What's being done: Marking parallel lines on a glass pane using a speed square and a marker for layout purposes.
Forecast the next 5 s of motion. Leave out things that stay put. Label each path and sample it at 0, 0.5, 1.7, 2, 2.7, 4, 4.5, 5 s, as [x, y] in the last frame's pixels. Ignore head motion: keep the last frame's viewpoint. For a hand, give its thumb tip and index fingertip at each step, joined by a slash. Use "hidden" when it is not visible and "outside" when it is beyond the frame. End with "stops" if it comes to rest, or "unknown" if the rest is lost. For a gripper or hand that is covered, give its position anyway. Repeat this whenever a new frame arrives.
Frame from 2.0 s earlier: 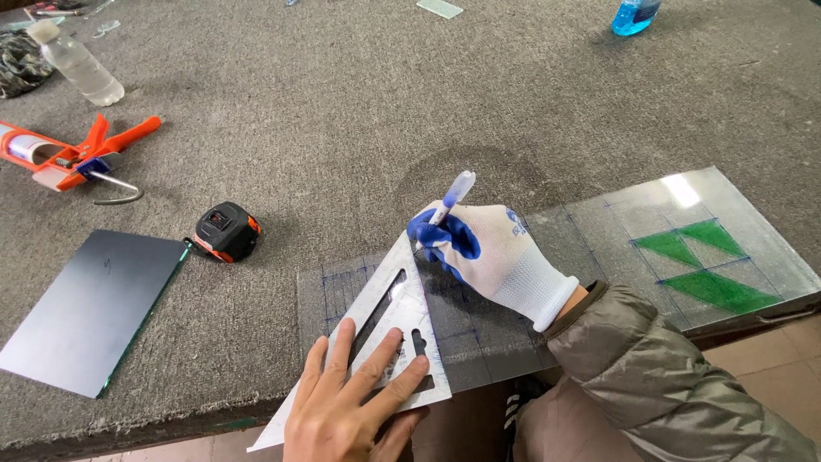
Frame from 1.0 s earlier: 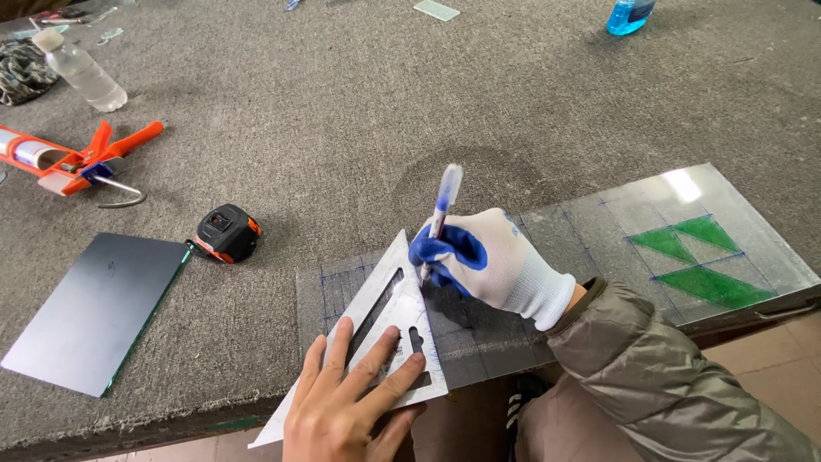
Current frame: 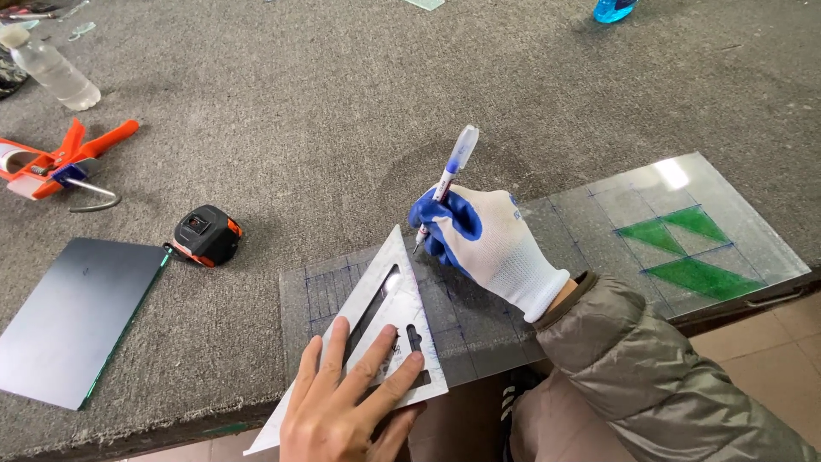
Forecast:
white and blue marker pen: [445, 185] [442, 189] [432, 198] [423, 213] [458, 173] [436, 189] [422, 209] [459, 174]
right hand: [429, 203]/[418, 224] [435, 211]/[414, 226] [417, 223]/[411, 225] [419, 237]/[429, 258] [441, 184]/[432, 214] [429, 217]/[416, 213] [407, 232]/[419, 258] [441, 184]/[439, 219]

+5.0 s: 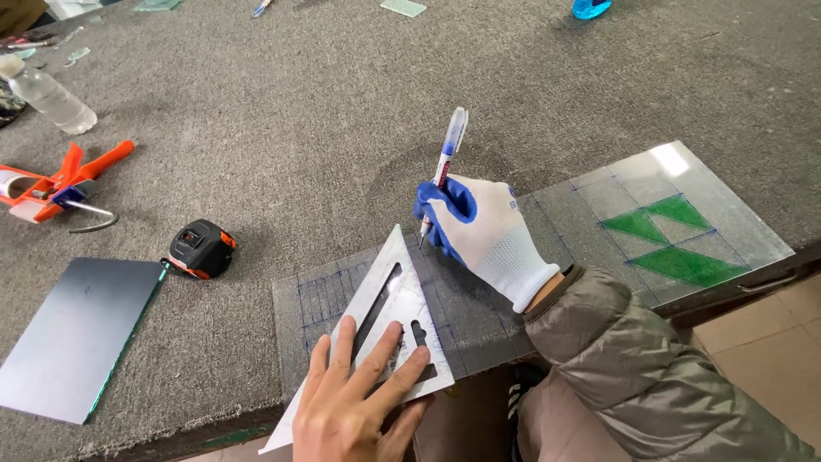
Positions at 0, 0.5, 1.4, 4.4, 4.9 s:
silver triangular speed square: [384, 343] [385, 343] [385, 342] [305, 348] [338, 357]
white and blue marker pen: [441, 175] [435, 179] [409, 205] hidden [511, 241]
left hand: [424, 398]/[424, 352] [426, 397]/[428, 350] [423, 396]/[426, 351] [274, 393]/[278, 382] [332, 424]/[335, 416]
right hand: [424, 186]/[424, 220] [424, 197]/[419, 220] [396, 229]/[435, 252] [459, 137]/[453, 149] [493, 239]/[478, 218]

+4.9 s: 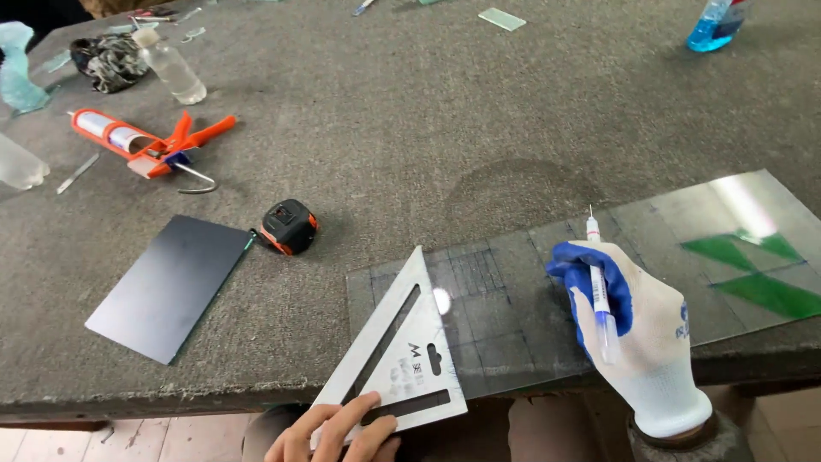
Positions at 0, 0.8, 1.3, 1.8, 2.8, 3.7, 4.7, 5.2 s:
silver triangular speed square: [399, 363] [434, 344] [434, 343] [433, 341] [431, 338] [430, 341] [437, 352] [441, 341]
white and blue marker pen: [599, 285] [607, 297] [617, 303] [647, 287] [503, 280] [531, 390] [644, 278] [642, 283]
left hand: [386, 427]/[390, 421] [452, 392]/[455, 389] [472, 401]/[474, 352] [463, 391]/[475, 350] [473, 381]/[474, 348] [465, 394]/[476, 351] [476, 407]/[479, 367] [468, 394]/[483, 352]
right hand: [579, 279]/[567, 255] [587, 277]/[567, 251] [600, 278]/[573, 250] [603, 268]/[581, 255] [486, 298]/[471, 283] [504, 397]/[486, 365] [613, 275]/[571, 303] [606, 281]/[571, 309]

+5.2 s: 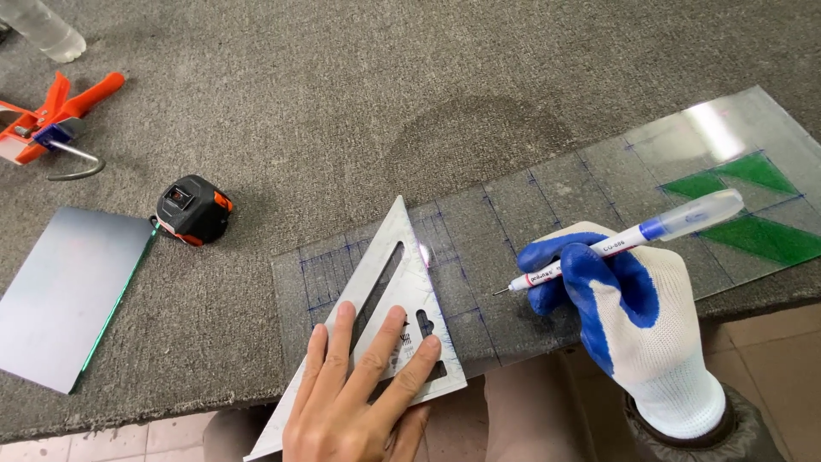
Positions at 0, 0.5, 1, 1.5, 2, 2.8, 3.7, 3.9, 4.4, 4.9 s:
white and blue marker pen: [618, 244] [617, 245] [612, 247] [609, 247] [608, 249] [484, 237] [439, 230] [452, 254] [504, 375] [637, 228]
left hand: [421, 388]/[435, 339] [420, 388]/[436, 341] [426, 387]/[436, 339] [437, 390]/[436, 337] [436, 392]/[436, 337] [440, 387]/[435, 338] [432, 387]/[434, 339] [432, 387]/[434, 339] [425, 390]/[435, 341] [427, 395]/[437, 343]
right hand: [574, 247]/[534, 279] [575, 251]/[535, 282] [569, 252]/[524, 269] [569, 254]/[525, 266] [566, 257]/[524, 270] [458, 256]/[433, 254] [433, 260]/[422, 242] [445, 287]/[422, 265] [483, 398]/[452, 386] [619, 239]/[548, 260]

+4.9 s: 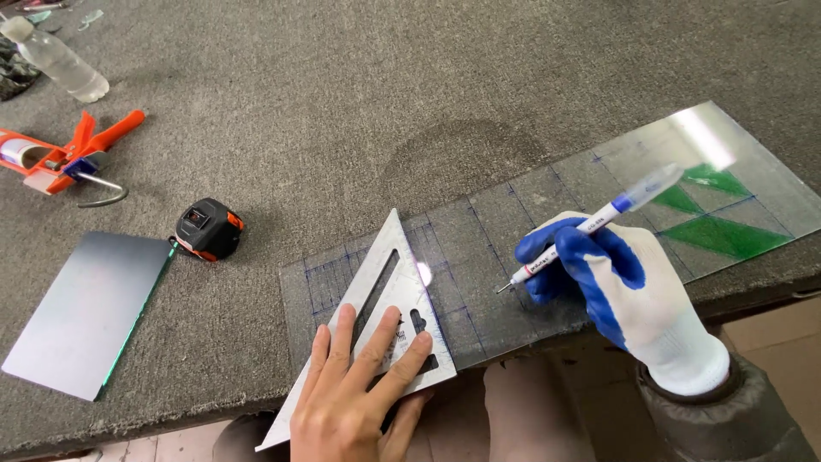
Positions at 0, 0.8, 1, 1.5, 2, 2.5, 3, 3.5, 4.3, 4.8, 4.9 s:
white and blue marker pen: [593, 225] [595, 223] [593, 223] [592, 224] [591, 224] [535, 206] [449, 206] [425, 215] [422, 245] [478, 355] [521, 315]
left hand: [421, 389]/[427, 337] [431, 382]/[437, 331] [432, 382]/[438, 330] [430, 384]/[437, 331] [433, 382]/[439, 329] [432, 381]/[437, 332] [436, 378]/[435, 332] [435, 379]/[436, 331] [437, 379]/[436, 331] [436, 380]/[435, 332] [431, 384]/[435, 333]
right hand: [574, 233]/[523, 258] [571, 237]/[523, 256] [572, 236]/[522, 258] [572, 240]/[522, 257] [569, 241]/[522, 257] [514, 235]/[475, 240] [444, 230]/[439, 237] [425, 231]/[407, 192] [423, 276]/[422, 269] [472, 386]/[472, 390] [495, 358]/[488, 366]

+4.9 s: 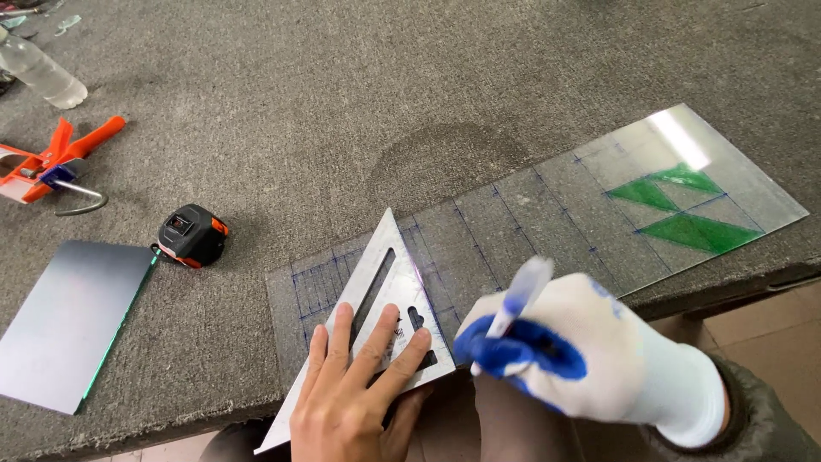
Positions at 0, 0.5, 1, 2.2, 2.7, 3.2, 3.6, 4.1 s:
white and blue marker pen: [509, 312] [568, 189] [568, 189] [510, 181] [506, 181] [505, 183] [489, 194] [487, 196]
right hand: [484, 355]/[478, 364] [557, 193]/[511, 229] [555, 193]/[511, 231] [489, 198]/[459, 220] [483, 195]/[459, 217] [482, 197]/[459, 220] [471, 211]/[451, 219] [467, 211]/[449, 226]

